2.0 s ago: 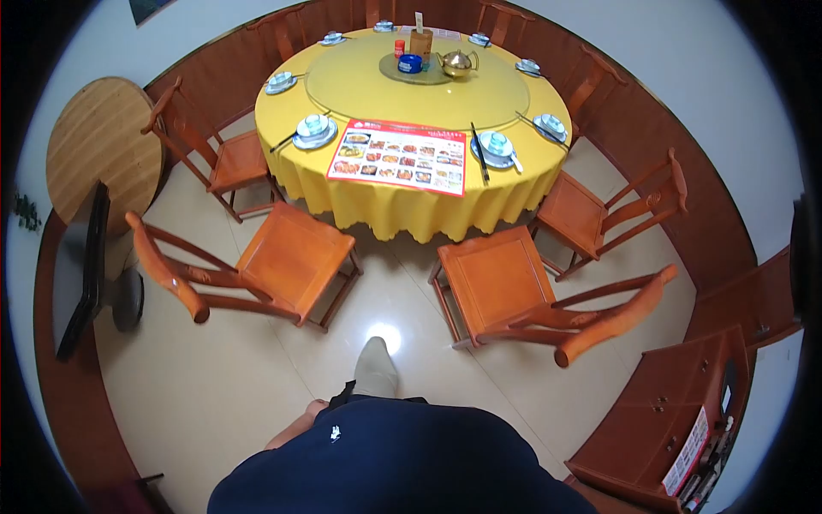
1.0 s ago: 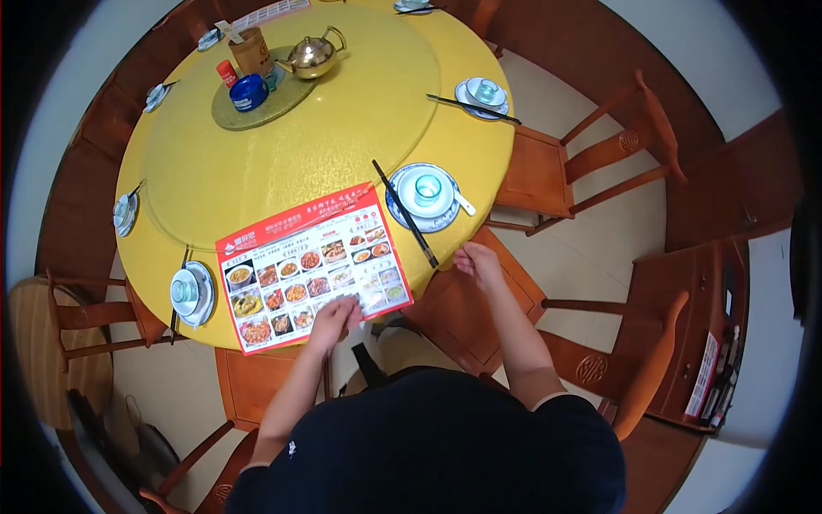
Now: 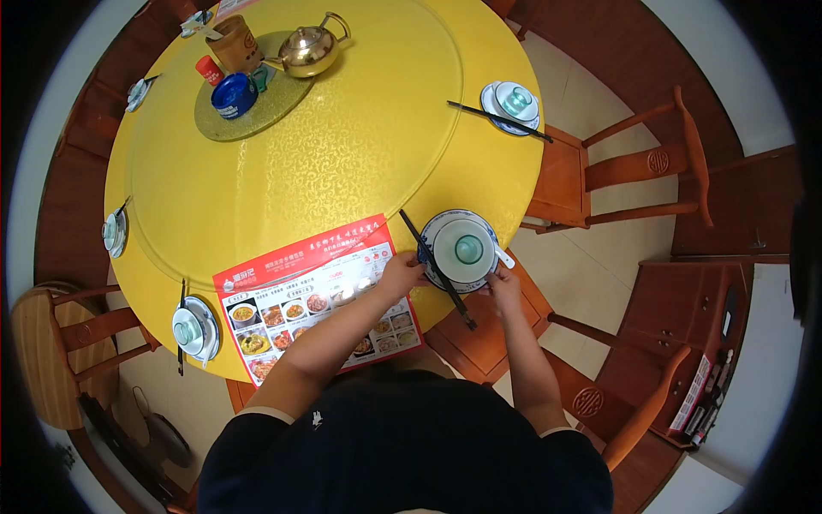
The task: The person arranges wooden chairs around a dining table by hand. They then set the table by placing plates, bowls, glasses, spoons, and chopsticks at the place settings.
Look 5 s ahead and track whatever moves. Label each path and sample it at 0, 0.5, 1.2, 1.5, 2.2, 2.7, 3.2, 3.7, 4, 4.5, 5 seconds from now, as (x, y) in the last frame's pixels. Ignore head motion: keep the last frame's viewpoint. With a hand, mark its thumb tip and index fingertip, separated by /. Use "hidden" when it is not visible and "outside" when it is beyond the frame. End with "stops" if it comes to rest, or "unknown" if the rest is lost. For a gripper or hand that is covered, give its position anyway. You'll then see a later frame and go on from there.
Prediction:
blue-patterned plate: (459, 251) (456, 233) (353, 180) stops
white bowl: (464, 249) (464, 233) (354, 173) (349, 171) stops
small green glass: (469, 249) (469, 232) (353, 168) (348, 165) (348, 165) (348, 165) (348, 165) (348, 165) (348, 165) (343, 165) (354, 156)
white ceramic spoon: (501, 254) (505, 238) (399, 169) (395, 167) (398, 167) (412, 140) (274, 214) (262, 213) (266, 211) stops
pair of black chopsticks: (437, 269) (434, 255) (341, 204) (336, 201) (335, 200) (248, 231) (226, 235) (214, 225) (214, 224) (217, 234) (217, 234)
left hand: (425, 266)/(429, 262) (420, 251)/(425, 246) (319, 201)/(324, 199) (314, 196)/(320, 195) (362, 228)/(368, 227) (263, 271)/(270, 266) (232, 275)/(227, 269) (213, 275)/(209, 267) (209, 274)/(206, 270) (176, 328)/(155, 324) (187, 335)/(159, 336)
right hand: (487, 272)/(483, 272) (491, 259)/(487, 260) (389, 192)/(385, 195) (383, 188)/(381, 193) (407, 171)/(408, 169) (430, 182)/(426, 177) (287, 244)/(289, 240) (272, 251)/(277, 239) (275, 247)/(280, 240) (303, 210)/(302, 178) (330, 176)/(335, 134)

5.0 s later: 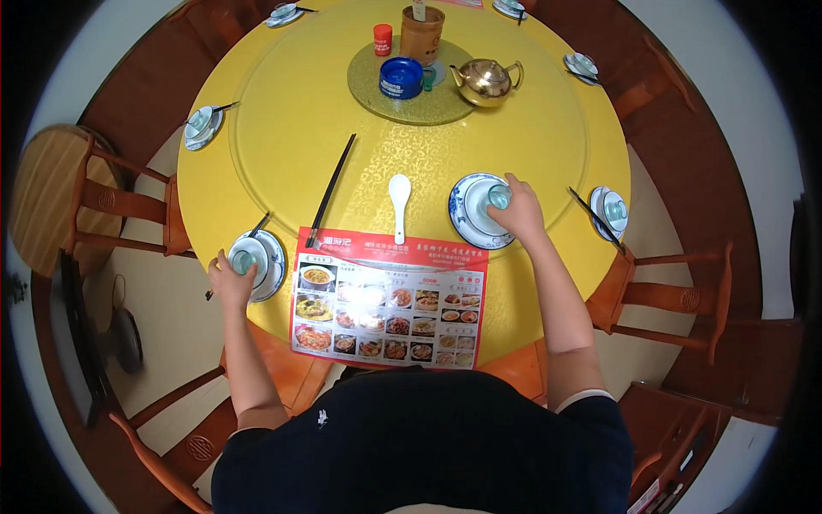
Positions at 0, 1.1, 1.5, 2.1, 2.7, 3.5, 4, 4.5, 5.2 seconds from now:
white bowl: (489, 206) (489, 206) (489, 206) (489, 206) (489, 206) (492, 206) (499, 209) (496, 211) (506, 215)
white bowl: (252, 263) (252, 263) (252, 263) (252, 263) (252, 263) (248, 267) (469, 196) (498, 206) (509, 213)
small green glass: (498, 197) (442, 131) (439, 119) (426, 115) stops
small green glass: (242, 262) (247, 215) (372, 124) (404, 114) stops
left hand: (254, 267)/(220, 252) (254, 220)/(233, 185) (374, 131)/(369, 95) (403, 120)/(405, 84) (247, 199)/(235, 189) (238, 289)/(239, 282) (438, 198)/(439, 194) (475, 202)/(471, 205) (452, 210)/(447, 217)
right hand: (493, 207)/(509, 175) (435, 136)/(448, 105) (434, 122)/(445, 94) (423, 120)/(429, 89) (516, 192)/(520, 186) (518, 212)/(514, 213) (520, 212)/(517, 210) (528, 220)/(523, 218) (527, 224)/(526, 219)

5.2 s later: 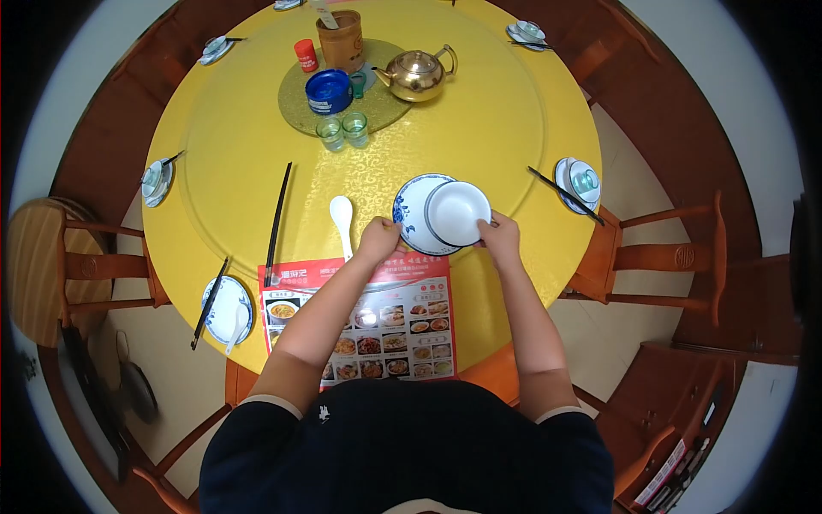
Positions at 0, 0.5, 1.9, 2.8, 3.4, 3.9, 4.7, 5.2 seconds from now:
blue-patterned plate: (426, 215) (446, 158) (421, 143) (421, 143) (421, 143) (431, 195) (435, 205) (435, 205)
white bowl: (455, 216) (486, 234) (457, 220) (483, 181) (501, 135) stops
white bowl: (459, 212) (489, 232) (461, 214) (485, 176) (505, 129) stops
white ceramic spoon: (238, 328) (238, 328) (238, 328) (238, 328) (238, 328) (238, 328) (237, 322) (252, 319)
pair of black chopsticks: (209, 303) (209, 303) (209, 303) (209, 303) (209, 303) (213, 292) (220, 296) (234, 243)
left hand: (396, 222)/(393, 230) (421, 170)/(422, 173) (215, 348)/(221, 354) (216, 348)/(218, 353) (221, 361)/(226, 361) (206, 329)/(193, 319) (213, 322)/(209, 321) (230, 246)/(228, 253)
right hand: (479, 222)/(478, 215) (508, 241)/(506, 232) (477, 220)/(479, 221) (501, 191)/(497, 193) (472, 148)/(472, 161) (455, 222)/(454, 222) (228, 357)/(227, 339) (261, 347)/(262, 342)

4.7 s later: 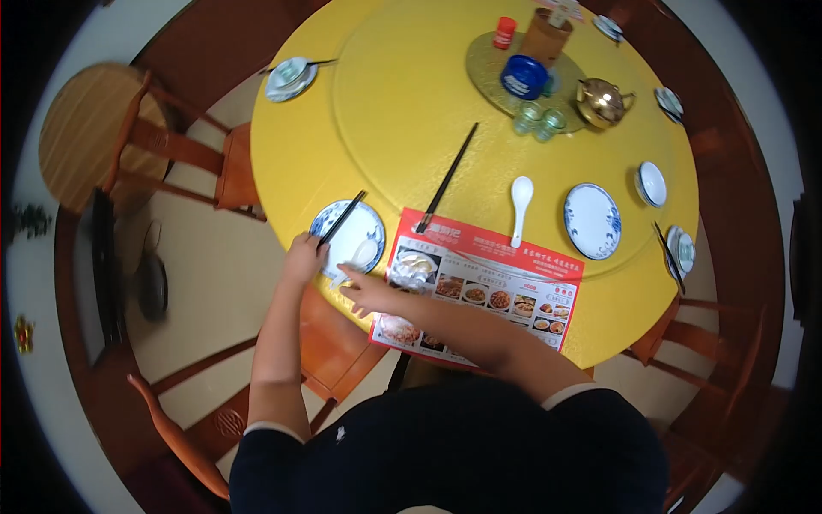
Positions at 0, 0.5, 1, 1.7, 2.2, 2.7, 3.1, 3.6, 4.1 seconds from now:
blue-patterned plate: (348, 236) (348, 236) (348, 236) (342, 238) (572, 209) (593, 225) (593, 222) (586, 222) (586, 222)
small green glass: (687, 251) (687, 251) (687, 251) (687, 251) (687, 251) (690, 253) (697, 244) (618, 164) (569, 134)
white ceramic spoon: (361, 257) (406, 260) (525, 205) (519, 197) stops
pair of black chopsticks: (340, 221) (397, 172) (441, 156) stops
left hand: (325, 247)/(318, 243) (403, 173)/(391, 179) (447, 160)/(434, 156) (310, 257)/(311, 249) (544, 212)/(542, 205) (579, 222)/(575, 218) (580, 221)/(571, 214) (589, 225)/(572, 211) (579, 269)/(575, 231)
right hand: (341, 292)/(340, 272) (414, 295)/(414, 290) (528, 229)/(531, 225) (567, 262)/(569, 255) (629, 269)/(623, 269) (694, 262)/(705, 260) (694, 247)/(704, 244) (626, 175)/(634, 153) (582, 147)/(584, 123)

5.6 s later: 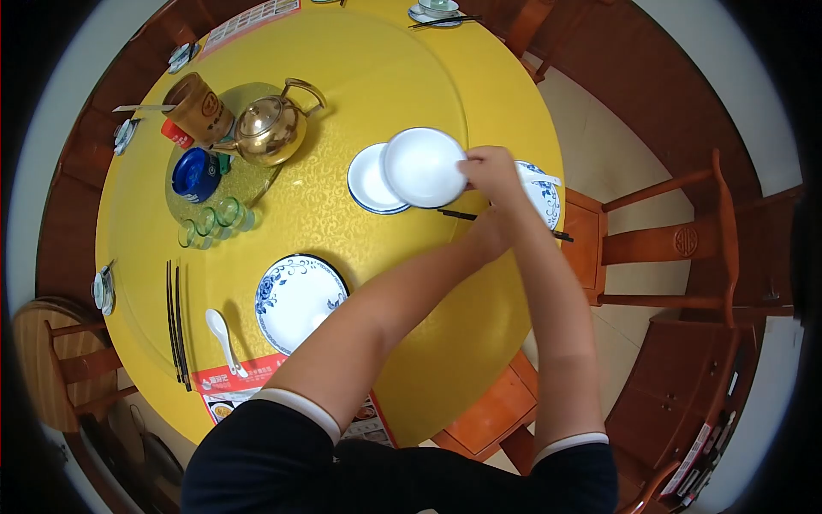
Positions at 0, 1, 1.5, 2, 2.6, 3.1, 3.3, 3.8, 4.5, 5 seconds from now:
blue-patterned plate: (539, 199) (539, 199) (539, 199) (539, 199) (539, 199) (522, 202) (510, 242) (292, 318) (300, 301) (300, 301)
white bowl: (425, 167) (386, 172) stops
white ceramic spoon: (538, 176) (528, 176) (477, 223) (231, 325) (241, 327) stops
pair of black chopsticks: (505, 225) (414, 383) (178, 373) (190, 313) (179, 319) stops
left hand: (520, 228)/(520, 217) (394, 400)/(400, 385) (152, 390)/(150, 380) (168, 320)/(172, 319) (174, 339)/(172, 324) (249, 415)/(244, 407) (246, 413)/(244, 406) (245, 467)/(245, 460) outside outside
right hand: (462, 165)/(461, 168) (545, 184)/(544, 175) (473, 259)/(478, 235) (237, 357)/(241, 331) (267, 382)/(268, 370) (535, 230)/(527, 234) (527, 282)/(521, 287) (335, 333)/(334, 335) (310, 452)/(313, 462) outside

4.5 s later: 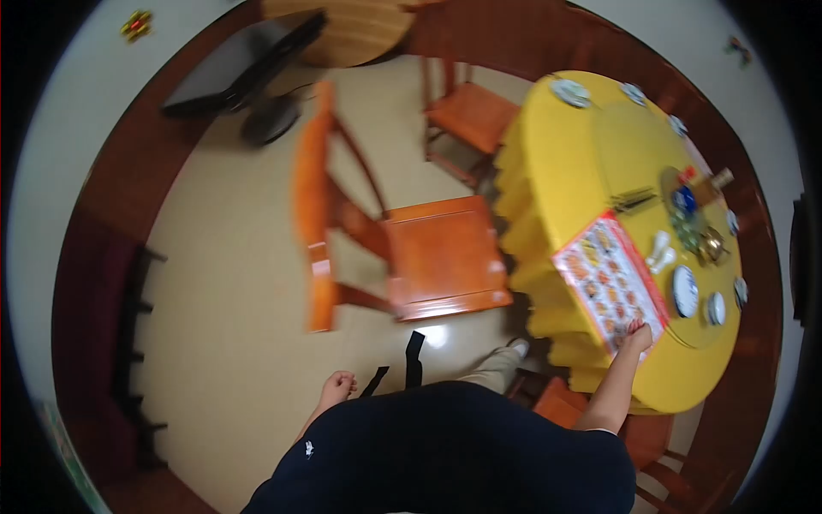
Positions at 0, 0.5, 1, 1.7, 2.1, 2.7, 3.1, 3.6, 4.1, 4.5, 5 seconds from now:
left hand: (349, 377)/(352, 378) (262, 262)/(261, 267) (213, 207)/(212, 213) (340, 26)/(341, 28) (357, 29)/(355, 30) outside outside outside (632, 43)/(633, 46) (631, 83)/(642, 87) (631, 85)/(642, 90)
right hand: (644, 322)/(642, 326) (386, 375)/(398, 381) (316, 201)/(315, 206) (340, 118)/(338, 121) (409, 16)/(410, 20) outside outside (587, 59)/(585, 63) (608, 107)/(609, 108) (611, 109)/(613, 109) (607, 75)/(610, 79)

